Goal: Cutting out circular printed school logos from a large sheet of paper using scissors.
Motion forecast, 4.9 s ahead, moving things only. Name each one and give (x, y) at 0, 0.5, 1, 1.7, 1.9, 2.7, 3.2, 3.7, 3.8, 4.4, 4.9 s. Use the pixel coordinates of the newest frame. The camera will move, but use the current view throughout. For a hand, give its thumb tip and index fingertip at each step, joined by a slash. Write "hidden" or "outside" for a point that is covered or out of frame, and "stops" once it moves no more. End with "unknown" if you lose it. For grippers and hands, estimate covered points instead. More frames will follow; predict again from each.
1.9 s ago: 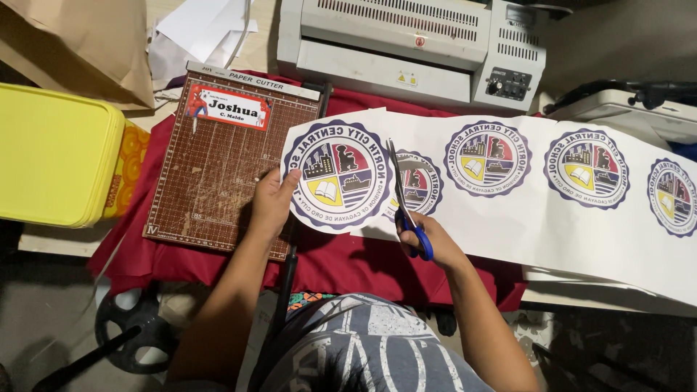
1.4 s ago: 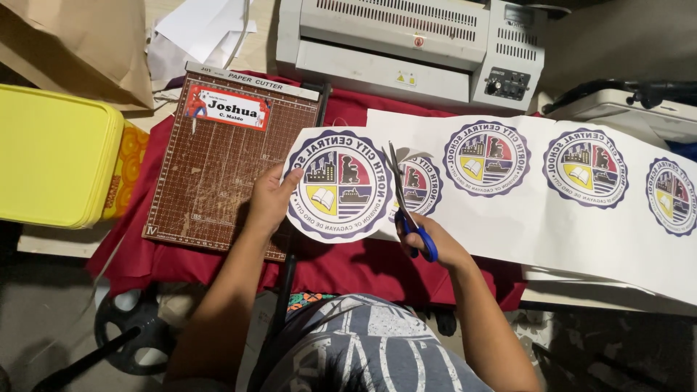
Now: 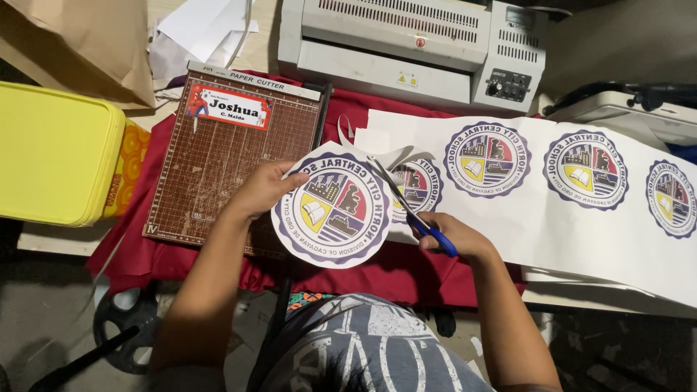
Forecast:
blue-handled scissors: (412, 215) (412, 219) (410, 203) (415, 174) (402, 190) (398, 206) (401, 211) (385, 211) (389, 208) (378, 215) (443, 223)
round school logo cutout: (331, 208) (327, 214) (328, 222) (340, 185) (334, 184) (335, 185) (330, 188) (258, 161) (243, 161) (256, 172) (259, 169)
left hand: (305, 178)/(313, 174) (305, 180)/(313, 175) (310, 185)/(317, 180) (306, 181)/(310, 178) (296, 176)/(298, 175) (296, 172)/(302, 168) (293, 172)/(300, 169) (229, 172)/(234, 169) (215, 177)/(218, 173) (240, 192)/(211, 170) (393, 213)/(403, 187)
right hand: (421, 248)/(418, 238) (424, 255)/(419, 241) (411, 237)/(411, 227) (390, 195)/(394, 195) (392, 211)/(391, 208) (405, 233)/(393, 228) (400, 238)/(404, 234) (378, 236)/(387, 229) (376, 239)/(388, 222) (375, 238)/(396, 214) (419, 232)/(434, 224)

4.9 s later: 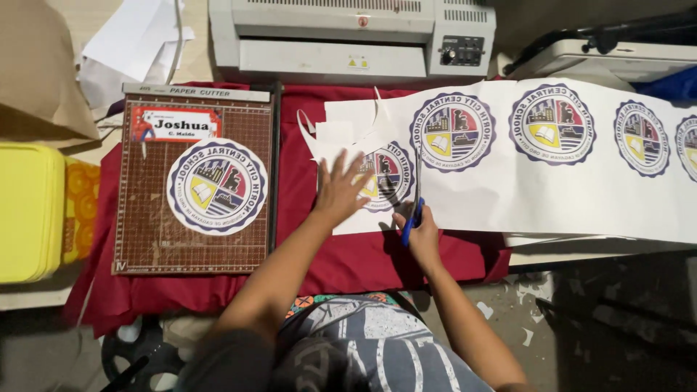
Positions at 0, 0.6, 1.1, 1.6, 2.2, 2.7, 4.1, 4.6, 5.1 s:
blue-handled scissors: (417, 201) (415, 200) (416, 201) (430, 202) (404, 155) (335, 104) (411, 262) (406, 259) (399, 241)
round school logo cutout: (379, 176) (379, 176) (379, 176) (381, 173) (377, 193) (383, 204) (344, 158) stops
large white sheet of printed logos: (509, 160) (509, 160) (509, 160) (512, 155) (516, 162) (512, 169) (495, 151) (497, 144) (499, 145)
white paper scraps: (341, 138) (331, 136) (322, 141) (351, 142) (356, 158) (298, 138) hidden hidden hidden
left hand: (366, 200)/(372, 172) (335, 178)/(322, 147) (338, 191)/(328, 163) (370, 189)/(369, 179) (344, 204)/(350, 197) (356, 224)/(357, 210) (290, 172)/(299, 167) stops
right hand: (394, 216)/(409, 204) (392, 215)/(406, 205) (393, 216)/(407, 207) (409, 211)/(415, 205) (386, 161)/(384, 161) (319, 117)/(316, 119) (429, 281)/(400, 285) (409, 273)/(401, 286) (404, 249)/(389, 261)

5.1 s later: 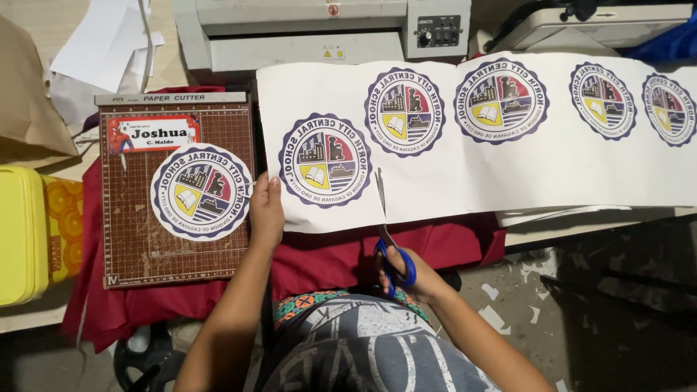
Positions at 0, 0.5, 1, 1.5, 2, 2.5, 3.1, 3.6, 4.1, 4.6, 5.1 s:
blue-handled scissors: (387, 240) (385, 230) (384, 229) (390, 205) (388, 196) (380, 185) (371, 172) (369, 174) (369, 164) (374, 157) (424, 118)
round school logo cutout: (326, 161) (326, 161) (323, 164) (321, 169) (323, 173) (317, 173) (316, 177) (315, 181) (317, 185) (321, 200) (342, 204)
large white sheet of printed logos: (476, 136) (474, 135) (470, 138) (468, 141) (466, 145) (461, 143) (456, 144) (456, 145) (468, 144) (499, 145) (499, 145)
left hand: (275, 179)/(284, 171) (275, 180)/(282, 171) (272, 183)/(277, 171) (268, 187)/(275, 175) (270, 190)/(277, 179) (271, 191)/(272, 179) (266, 195)/(268, 182) (269, 199)/(271, 185) (270, 202)/(274, 190) (267, 204)/(273, 192) (282, 207)/(286, 180)
right hand: (391, 247)/(378, 260) (386, 235)/(371, 248) (378, 231)/(374, 245) (402, 219)/(391, 227) (402, 209)/(389, 219) (395, 196)/(384, 208) (385, 177)/(373, 198) (382, 185)/(372, 197) (374, 165)/(370, 181) (380, 158)/(376, 172) (401, 149)/(401, 132)

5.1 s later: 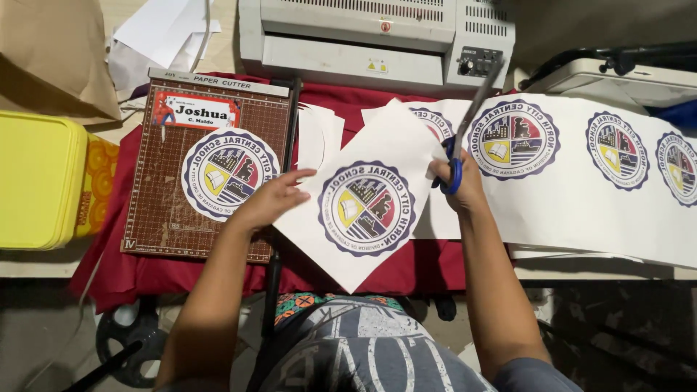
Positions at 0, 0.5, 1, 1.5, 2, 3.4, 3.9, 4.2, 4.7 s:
blue-handled scissors: (460, 139) (480, 156) (399, 226) (404, 210) (406, 204) (409, 192) (410, 159) (423, 151) (428, 167)
round school logo cutout: (366, 208) (363, 170) (330, 129) (340, 137) (344, 151) (351, 176) (329, 207) (339, 199) (331, 157)
left hand: (309, 200)/(316, 175) (309, 185)/(314, 185) (268, 147)/(273, 144) (275, 149)/(275, 162) (278, 158)/(280, 165) (288, 167)/(293, 168) (272, 181)/(275, 183) (277, 171)/(284, 170) (308, 176)/(313, 171)
right hand: (433, 165)/(434, 149) (446, 169)/(452, 161) (405, 248)/(387, 239) (408, 236)/(391, 235) (409, 231)/(396, 231) (410, 208)/(397, 212) (392, 184)/(394, 185) (397, 180)/(404, 173) (400, 186)/(405, 185)

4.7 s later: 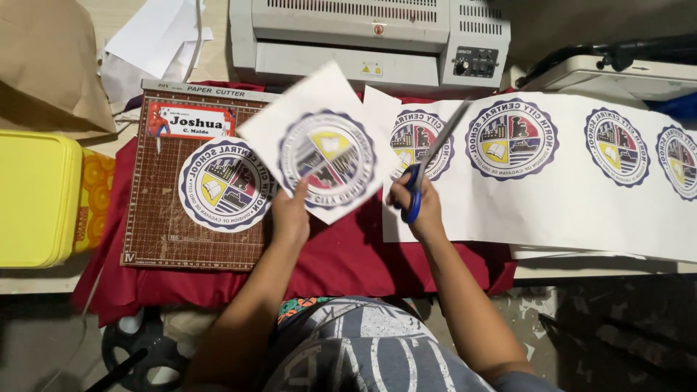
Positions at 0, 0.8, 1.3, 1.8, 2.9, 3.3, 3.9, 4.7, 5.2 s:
blue-handled scissors: (424, 167) (386, 210) (389, 205) (391, 209) (408, 212) (402, 207) (403, 207) (402, 207) (394, 204)
round school logo cutout: (327, 160) (319, 150) (323, 160) (330, 171) (323, 189) (328, 191) (326, 197) (339, 162) (335, 167)
left hand: (304, 180)/(310, 175) (293, 170)/(299, 165) (289, 169)/(295, 167) (294, 172)/(297, 173) (292, 170)/(297, 163) (300, 170)/(305, 168) (302, 170)/(310, 164) (309, 172)/(311, 169) (300, 171)/(299, 168)
right hand: (396, 187)/(402, 186) (384, 231)/(378, 233) (393, 235)/(383, 230) (393, 235)/(386, 233) (413, 242)/(416, 235) (414, 234)/(407, 229) (414, 235)/(409, 230) (404, 233)/(402, 232) (395, 227)/(389, 229)

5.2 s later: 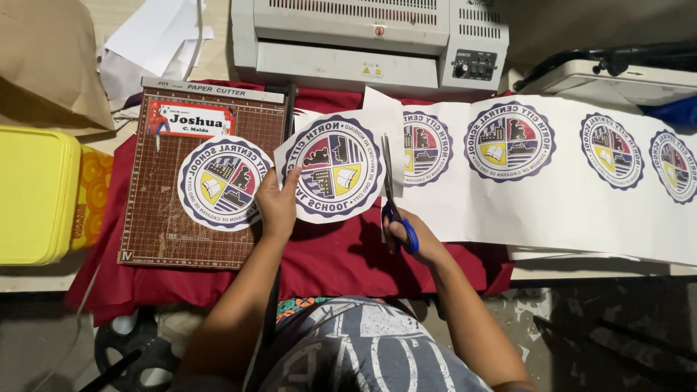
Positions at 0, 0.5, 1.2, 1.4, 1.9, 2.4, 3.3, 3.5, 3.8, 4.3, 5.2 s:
blue-handled scissors: (391, 204) (392, 206) (393, 204) (388, 202) (394, 168) (390, 192) (393, 206) (390, 203) (387, 192) (394, 165) (384, 197)
round school logo cutout: (332, 167) (330, 182) (323, 189) (318, 191) (333, 187) (327, 185) (320, 193) (320, 194) (317, 209) (333, 175) (322, 179)
left hand: (298, 170)/(296, 167) (298, 172)/(298, 171) (292, 171)/(293, 167) (288, 169)/(292, 167) (277, 157)/(290, 156) (297, 182)/(298, 180) (293, 181)/(294, 177) (294, 180)/(295, 176) (297, 185)/(298, 179) (298, 177)/(289, 172) (288, 175)/(290, 174)
right hand: (392, 226)/(386, 229) (394, 230)/(388, 231) (396, 230)/(396, 228) (387, 223)/(393, 225) (369, 192)/(371, 186) (382, 208)/(383, 207) (396, 235)/(396, 228) (395, 229)/(391, 225) (386, 217)/(388, 218) (368, 186)/(369, 181) (390, 221)/(379, 217)

